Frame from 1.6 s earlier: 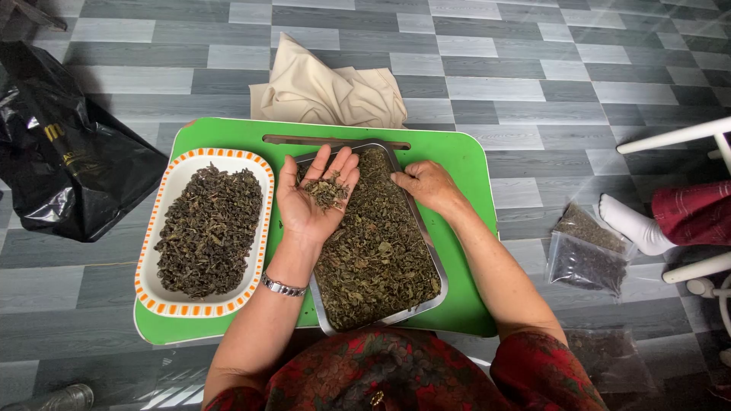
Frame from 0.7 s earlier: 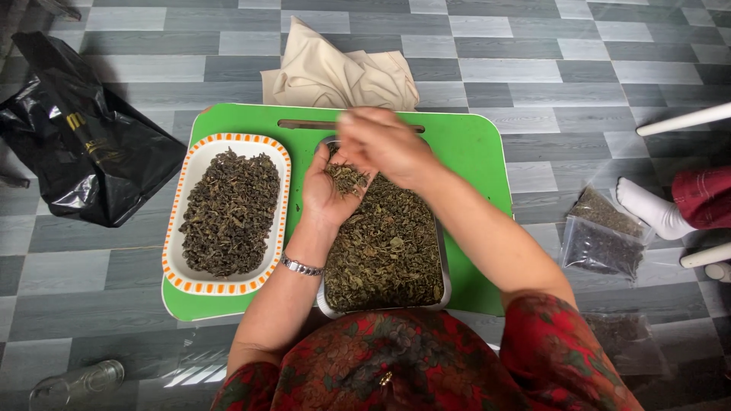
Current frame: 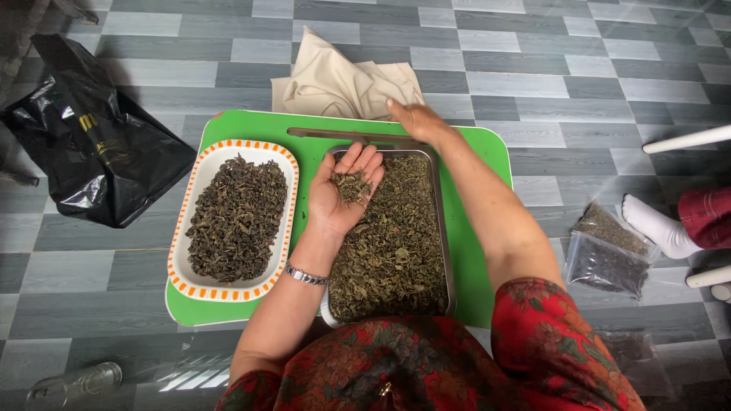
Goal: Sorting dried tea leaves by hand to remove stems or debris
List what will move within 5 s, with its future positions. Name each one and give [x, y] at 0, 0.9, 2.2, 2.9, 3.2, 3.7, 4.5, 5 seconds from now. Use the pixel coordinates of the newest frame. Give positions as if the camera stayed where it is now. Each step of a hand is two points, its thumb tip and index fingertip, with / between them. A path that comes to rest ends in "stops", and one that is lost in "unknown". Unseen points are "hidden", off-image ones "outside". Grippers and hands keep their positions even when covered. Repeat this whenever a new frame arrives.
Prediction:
left hand: [331, 153]/[360, 145] [337, 145]/[374, 137] [323, 148]/[371, 140] [318, 146]/[371, 139] [323, 145]/[376, 140] stops
right hand: [385, 97]/[390, 125] [393, 105]/[391, 129] [373, 177]/[375, 180] [373, 172]/[374, 179] [368, 173]/[370, 177] [360, 187]/[369, 189] [378, 153]/[369, 158] [378, 186]/[378, 185]

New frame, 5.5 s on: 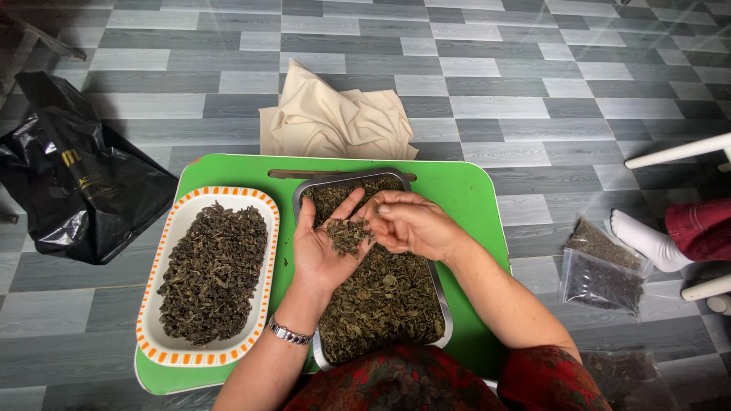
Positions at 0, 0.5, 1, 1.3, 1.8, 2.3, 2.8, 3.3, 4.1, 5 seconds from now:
left hand: [305, 201]/[358, 193] [306, 198]/[369, 190] [309, 197]/[374, 192] [308, 202]/[373, 196] [306, 202]/[372, 193] [306, 203]/[368, 195] [303, 199]/[367, 188] [301, 202]/[368, 189] [318, 204]/[382, 199] [316, 203]/[376, 195]
right hand: [380, 210]/[368, 216] [356, 241]/[348, 237] [369, 237]/[359, 235] [366, 248]/[358, 253] [365, 258]/[364, 262] [383, 223]/[377, 225] [371, 227]/[356, 234] [373, 237]/[365, 240] [358, 249]/[360, 253] [355, 255]/[348, 246]

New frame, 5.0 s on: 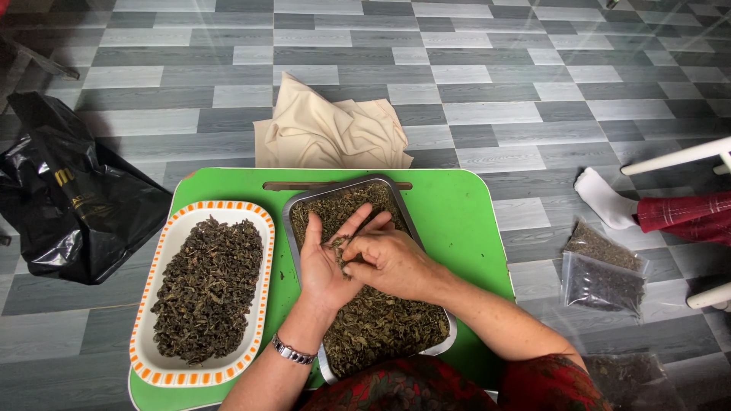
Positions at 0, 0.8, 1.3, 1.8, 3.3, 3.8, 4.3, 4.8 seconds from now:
handful of dried tea leaves: [340, 256] [349, 259] [348, 260] [349, 264] [355, 263] [350, 256] stops
right hand: [349, 265]/[342, 257] [357, 248]/[349, 250] [367, 252]/[363, 256] [361, 258]/[362, 260] [362, 234]/[356, 241] [393, 212]/[382, 219] [369, 259]/[368, 260] [389, 234]/[383, 236]

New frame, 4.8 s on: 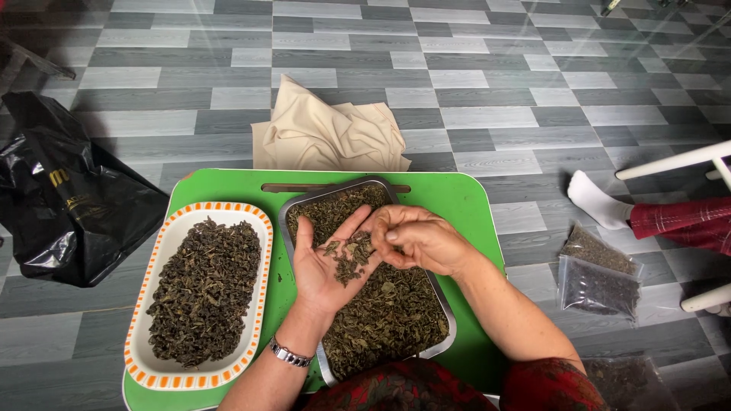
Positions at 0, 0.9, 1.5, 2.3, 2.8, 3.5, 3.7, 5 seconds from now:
handful of dried tea leaves: [349, 257] [349, 253] [347, 259] [345, 254] [347, 254] [341, 270] [340, 270] [346, 247]
left hand: [300, 222]/[363, 211] [310, 222]/[375, 214] [301, 223]/[364, 210] [293, 221]/[360, 203] [296, 220]/[358, 205] [314, 220]/[354, 208] [316, 220]/[355, 206] [304, 215]/[359, 203]
right hand: [388, 235]/[381, 238] [356, 276]/[361, 286] [388, 229]/[376, 234] [356, 274]/[355, 274] [392, 227]/[384, 228] [219, 201]/[185, 230] [228, 194]/[183, 206] [252, 307]/[262, 301]

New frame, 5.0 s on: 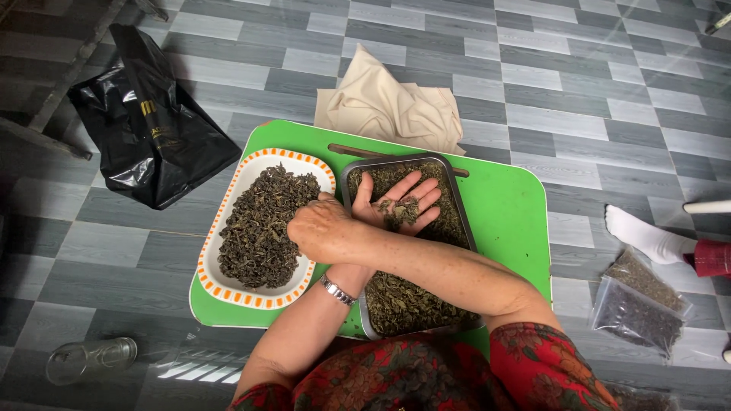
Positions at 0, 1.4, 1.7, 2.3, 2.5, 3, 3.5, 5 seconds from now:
handful of dried tea leaves: [397, 211] [391, 218] [391, 219] [395, 220] [396, 220] [397, 215] [389, 212] [396, 235]
left hand: [365, 173]/[419, 172] [355, 176]/[418, 172] [357, 176]/[422, 173] [360, 178]/[422, 178] [361, 180]/[420, 177] [358, 173]/[420, 171] [351, 168]/[410, 166] [361, 190]/[426, 192]
right hand: [303, 247]/[311, 244] [414, 218]/[410, 226] [409, 228]/[413, 230] [425, 212]/[421, 211] [437, 211]/[437, 207] [483, 235]/[484, 228] [474, 280]/[471, 271] [407, 253]/[407, 260]

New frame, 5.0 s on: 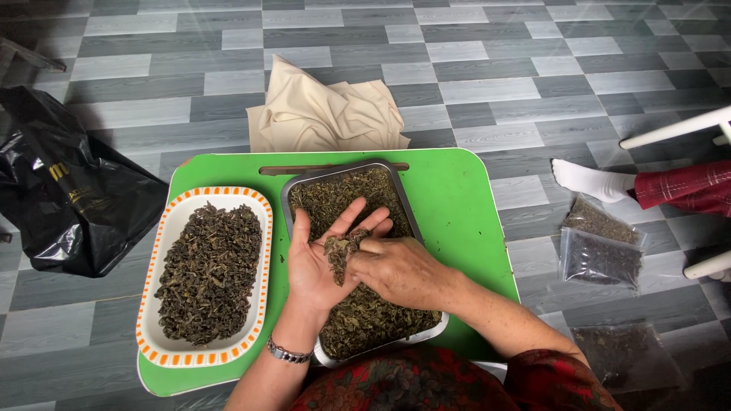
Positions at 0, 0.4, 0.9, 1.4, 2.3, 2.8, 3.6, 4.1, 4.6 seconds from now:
left hand: [294, 214]/[362, 200] [291, 214]/[361, 199] [295, 213]/[363, 200] [300, 208]/[374, 199] [301, 215]/[368, 208] [304, 218]/[370, 212] [318, 219]/[374, 220] [308, 217]/[370, 213] [311, 217]/[373, 215]
right hand: [354, 270]/[355, 277] [384, 227]/[377, 228] [353, 255]/[343, 246] [354, 257]/[351, 256] [369, 235]/[362, 233] [366, 240]/[357, 235] [362, 246]/[358, 244] [399, 204]/[387, 203] [356, 240]/[348, 238]

